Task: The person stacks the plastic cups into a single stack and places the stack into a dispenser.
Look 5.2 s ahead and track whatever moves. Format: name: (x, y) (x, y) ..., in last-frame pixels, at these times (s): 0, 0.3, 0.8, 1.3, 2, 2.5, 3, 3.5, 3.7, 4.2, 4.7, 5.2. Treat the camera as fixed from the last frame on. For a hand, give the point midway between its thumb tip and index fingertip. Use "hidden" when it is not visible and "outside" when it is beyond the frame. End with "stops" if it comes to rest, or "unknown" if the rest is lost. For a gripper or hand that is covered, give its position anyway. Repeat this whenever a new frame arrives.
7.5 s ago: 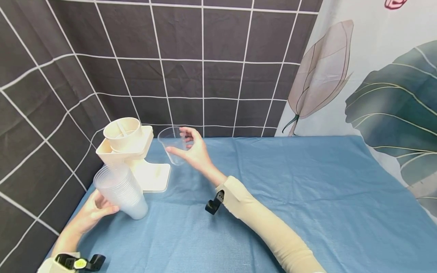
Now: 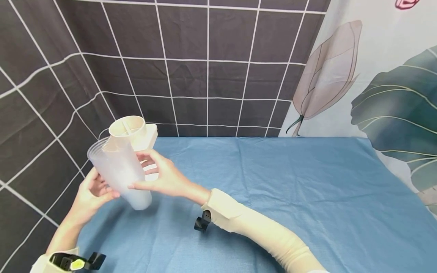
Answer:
stack of clear plastic cups: (121, 172) (117, 160) (107, 132) (103, 97) (107, 81) (111, 88) (117, 102) (120, 111) (120, 111) (121, 111) stops
left hand: (118, 180) (115, 169) (106, 142) (97, 111) (104, 92) (106, 100) (113, 116) (116, 125) (116, 124) (115, 127) (117, 126) (107, 125)
right hand: (134, 170) (132, 158) (127, 131) (124, 101) (125, 85) (129, 92) (135, 106) (139, 115) (139, 115) (139, 117) (140, 122) (137, 106)

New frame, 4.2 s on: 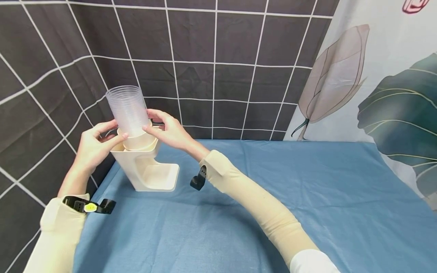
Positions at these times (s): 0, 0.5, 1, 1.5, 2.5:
left hand: (123, 127) (125, 127) (115, 126) (119, 138) unknown
right hand: (147, 118) (147, 123) (146, 107) (115, 98) unknown

